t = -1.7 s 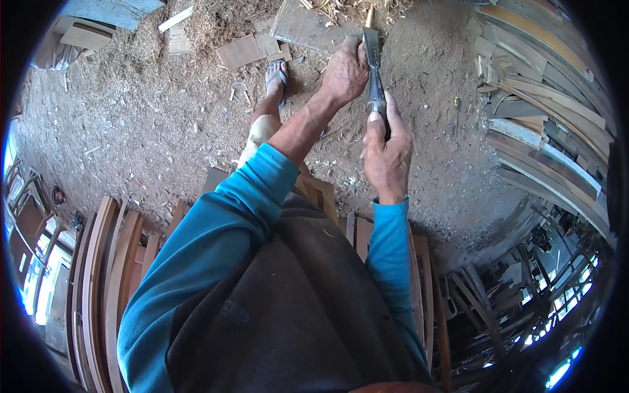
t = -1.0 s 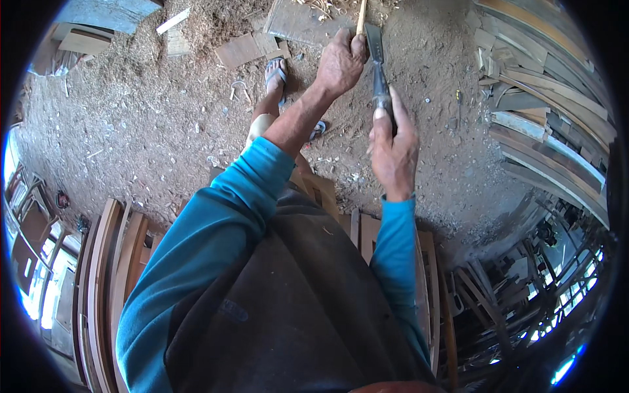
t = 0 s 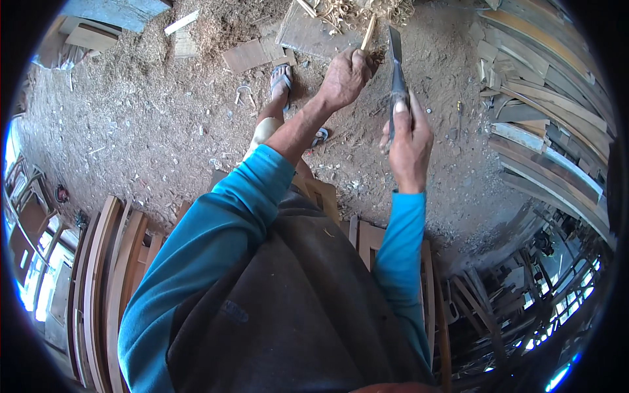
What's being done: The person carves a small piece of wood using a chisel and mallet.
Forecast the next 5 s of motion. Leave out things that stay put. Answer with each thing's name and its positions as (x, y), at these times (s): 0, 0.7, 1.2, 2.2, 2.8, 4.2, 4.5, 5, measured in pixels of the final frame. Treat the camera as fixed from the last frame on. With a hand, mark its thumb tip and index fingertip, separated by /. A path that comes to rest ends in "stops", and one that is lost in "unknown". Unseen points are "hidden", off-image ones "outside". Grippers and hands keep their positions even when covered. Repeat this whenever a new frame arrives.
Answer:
wide steel chisel with dark handle: (398, 78) (382, 67) (378, 105) (368, 89) (377, 89) (377, 91) (374, 102) (382, 64)
right hand: (397, 105)/(400, 91) (379, 93)/(392, 78) (378, 139)/(388, 122) (366, 114)/(376, 101) (373, 121)/(387, 105) (374, 126)/(383, 110) (373, 135)/(381, 117) (379, 91)/(383, 81)

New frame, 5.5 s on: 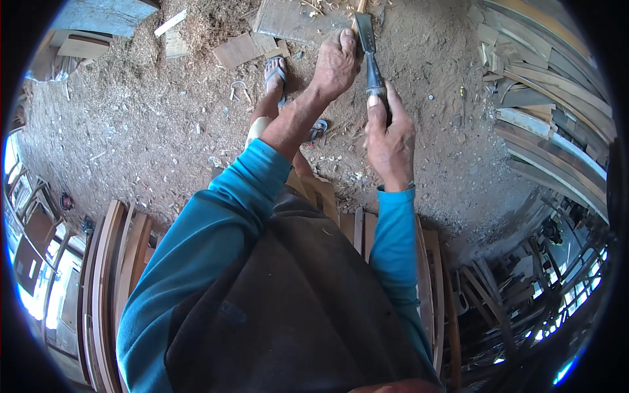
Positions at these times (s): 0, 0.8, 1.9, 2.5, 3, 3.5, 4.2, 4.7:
wide steel chisel with dark handle: (372, 67) (368, 85) (376, 44) (369, 69) (372, 72) (370, 48) (371, 68) (383, 62)
thin wooden stick: (357, 18) (357, 18) (356, 23) (355, 17) (359, 16) (355, 32) (356, 24) (352, 24)
left hand: (349, 30)/(356, 50) (350, 26)/(364, 47) (348, 28)/(363, 51) (343, 29)/(359, 50) (349, 30)/(361, 54) (354, 39)/(361, 53) (354, 46)/(349, 47) (354, 43)/(344, 45)
right hand: (373, 100)/(382, 87) (370, 120)/(377, 104) (378, 78)/(375, 70) (374, 100)/(377, 83) (376, 102)/(376, 88) (374, 81)/(376, 72) (371, 107)/(385, 86) (378, 98)/(387, 83)

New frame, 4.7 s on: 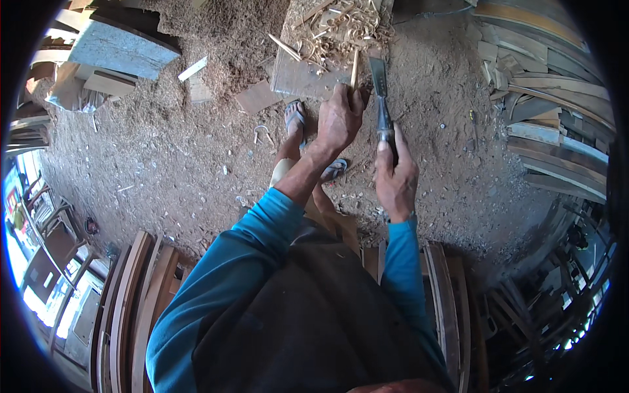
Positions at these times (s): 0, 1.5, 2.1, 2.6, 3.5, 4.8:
wide steel chisel with dark handle: (383, 110) (372, 107) (378, 96) (364, 131) (366, 131) (369, 95)
thin wooden stick: (354, 76) (357, 80) (349, 88) (349, 70) (353, 71) (354, 75)
left hand: (358, 94)/(349, 96) (363, 98)/(353, 96) (349, 106)/(344, 112) (347, 93)/(356, 106) (345, 82)/(358, 94) (348, 82)/(361, 98)
right hand: (381, 145)/(389, 128) (374, 137)/(385, 121) (384, 121)/(376, 117) (364, 166)/(379, 143) (370, 164)/(382, 143) (369, 129)/(370, 122)

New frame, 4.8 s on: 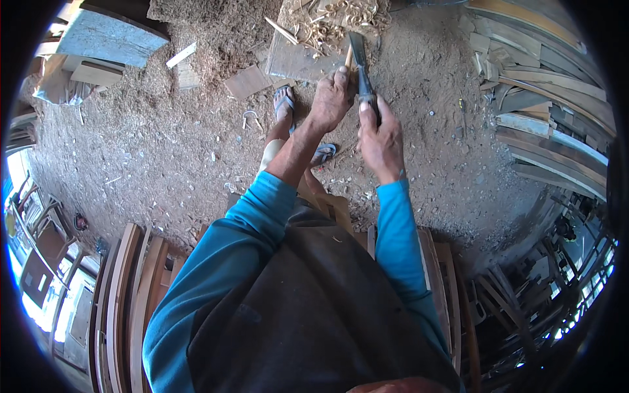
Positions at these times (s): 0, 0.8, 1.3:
wide steel chisel with dark handle: (364, 79) (358, 92) (361, 90)
thin wooden stick: (349, 59) (344, 64) (313, 85)
left hand: (343, 65)/(354, 82) (335, 68)/(349, 82) (296, 91)/(311, 109)
right hand: (364, 111)/(364, 104) (359, 116)/(357, 112) (358, 121)/(360, 119)

